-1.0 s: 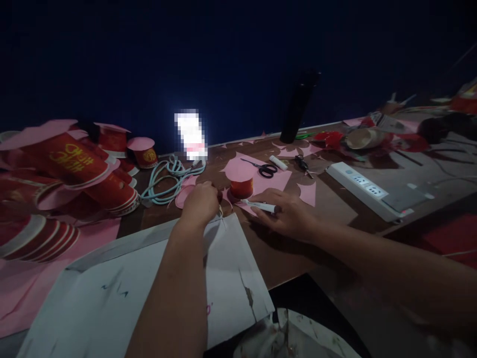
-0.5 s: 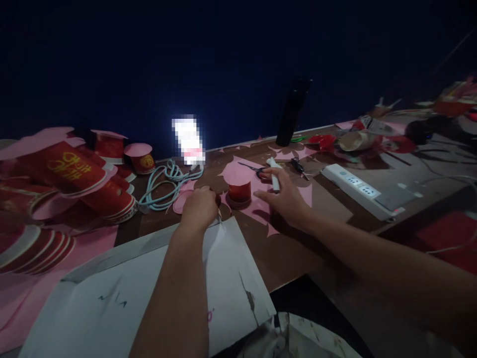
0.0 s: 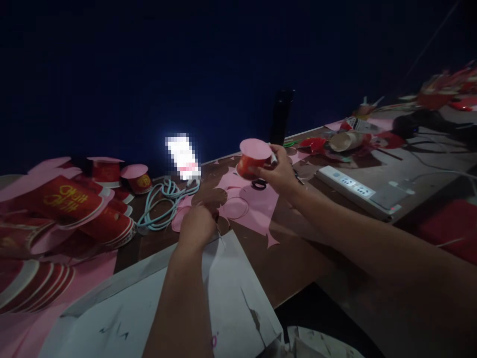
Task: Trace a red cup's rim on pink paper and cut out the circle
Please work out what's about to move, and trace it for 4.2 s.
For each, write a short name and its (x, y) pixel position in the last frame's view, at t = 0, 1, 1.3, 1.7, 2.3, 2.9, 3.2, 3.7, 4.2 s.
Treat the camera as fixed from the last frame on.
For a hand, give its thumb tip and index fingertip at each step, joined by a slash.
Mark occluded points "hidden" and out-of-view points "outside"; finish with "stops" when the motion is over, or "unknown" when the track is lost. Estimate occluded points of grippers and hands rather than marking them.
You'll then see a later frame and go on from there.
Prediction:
small red cup with pink top: (254, 159) (248, 138) (246, 143) stops
white pen: (277, 159) (258, 135) (261, 145) (258, 159) stops
black-handled scissors: (256, 183) (256, 183) (256, 183) (256, 183) (249, 178) (274, 178) (295, 197) (288, 210) (272, 216)
pink paper sheet with traced circle: (248, 202) (248, 202) (248, 202) (248, 202) (248, 202) (244, 199) (249, 195) (227, 178) (223, 174)
left hand: (217, 218)/(218, 219) (215, 214)/(216, 222) (216, 215)/(216, 222) (216, 215)/(217, 222) (215, 211)/(219, 215) (223, 212)/(222, 214) (222, 194)/(220, 196) (222, 191)/(209, 187) (228, 189)/(221, 186)
right hand: (249, 171)/(262, 150) (246, 145)/(258, 132) (251, 157)/(261, 142) (257, 169)/(251, 160) (257, 185)/(252, 181) (278, 180)/(268, 178) (299, 199)/(293, 196) (286, 209)/(283, 209) (273, 214)/(275, 212)

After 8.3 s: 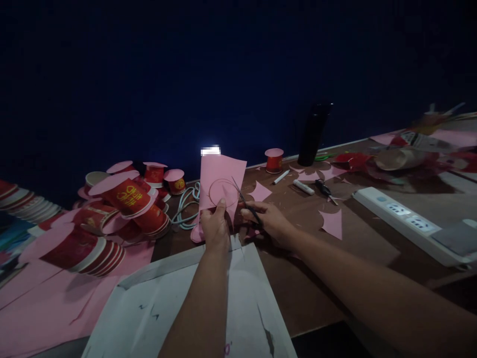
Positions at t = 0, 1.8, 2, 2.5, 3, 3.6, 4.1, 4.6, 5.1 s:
pink paper sheet with traced circle: (221, 186) (229, 187) (230, 187) (230, 187) (229, 188) (227, 194) (228, 193) (227, 193) (229, 198)
right hand: (241, 213)/(236, 204) (242, 213)/(238, 205) (242, 213)/(237, 204) (242, 213)/(237, 203) (242, 213)/(237, 203) (241, 219)/(237, 212) (242, 217)/(238, 211) (242, 218)/(237, 214) (244, 219)/(241, 219)

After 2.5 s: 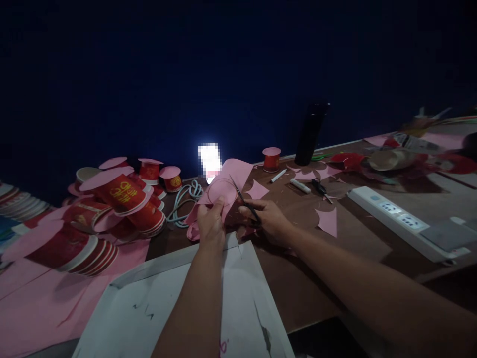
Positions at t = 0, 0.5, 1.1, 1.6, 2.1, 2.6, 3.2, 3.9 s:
pink paper sheet with traced circle: (227, 185) (226, 185) (225, 192) (225, 191) (225, 191) (226, 196) stops
right hand: (240, 210)/(234, 201) (239, 210)/(235, 201) (239, 216)/(235, 210) (240, 214)/(235, 209) (240, 215)/(235, 212) (241, 216)/(239, 217) (242, 213)/(246, 219) (245, 215)/(248, 222)

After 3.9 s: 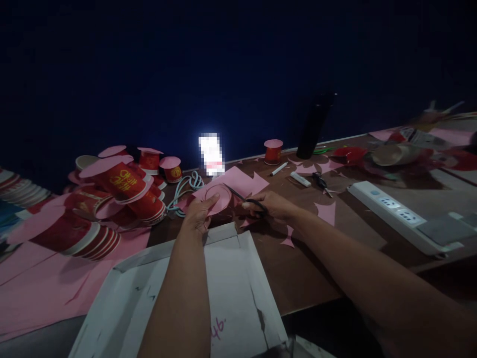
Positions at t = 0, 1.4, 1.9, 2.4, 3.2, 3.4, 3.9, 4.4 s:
pink paper sheet with traced circle: (227, 186) (227, 191) (227, 191) (228, 190) (226, 198) (226, 198) (226, 199) (224, 196)
left hand: (222, 194)/(216, 193) (228, 198)/(225, 198) (224, 199)/(220, 199) (224, 199)/(220, 200) (219, 193)/(219, 193) (220, 194)/(219, 193) (221, 194)/(221, 195) (220, 195)/(218, 201)
right hand: (244, 206)/(247, 213) (244, 209)/(243, 213) (246, 208)/(253, 215) (248, 209)/(251, 215) (247, 214)/(248, 218) stops

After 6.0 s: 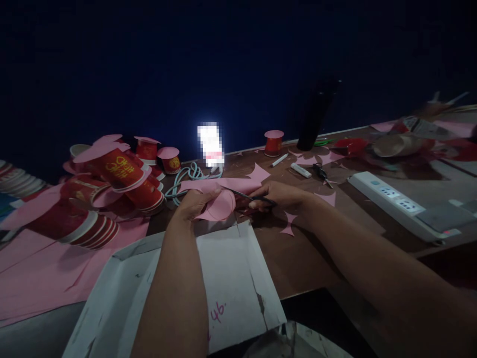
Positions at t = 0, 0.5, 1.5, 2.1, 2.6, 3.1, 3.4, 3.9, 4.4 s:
black-handled scissors: (248, 197) (251, 199) (241, 188) (242, 190) (244, 186) (246, 183) (246, 183) (247, 184) (241, 192)
pink paper sheet with traced circle: (223, 190) (223, 191) hidden (223, 177) (229, 175) (230, 172) (231, 172) (232, 173) (229, 180)
right hand: (251, 208)/(242, 206) (253, 211)/(250, 210) (237, 199)/(232, 189) (240, 199)/(233, 196) (243, 193)/(239, 194) (244, 190)/(236, 188) (243, 191)/(236, 186) (244, 193)/(238, 189) (240, 205)/(236, 202)

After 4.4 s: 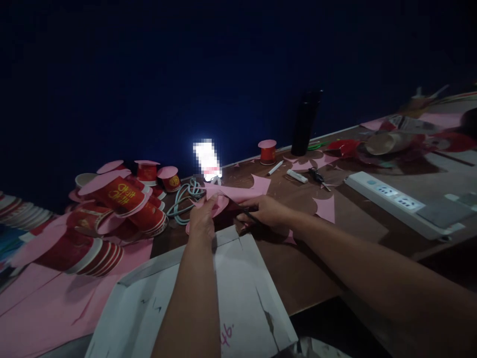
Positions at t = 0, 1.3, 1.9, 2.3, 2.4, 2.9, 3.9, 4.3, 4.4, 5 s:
pink paper sheet with traced circle: (227, 194) (221, 184) (227, 177) (226, 175) (226, 175) (224, 180) (230, 180) (232, 178) (234, 176) (240, 179)
left hand: (219, 193)/(214, 192) (219, 193)/(215, 183) (220, 197)/(208, 184) (219, 198)/(207, 183) (218, 198)/(207, 183) (218, 198)/(205, 184) (222, 189)/(221, 191) (224, 192)/(219, 196) stops
right hand: (238, 220)/(235, 216) (238, 215)/(238, 217) (240, 213)/(240, 214) (241, 214)/(241, 214) (241, 214)/(240, 215) (242, 214)/(241, 214) (239, 208)/(238, 206) stops

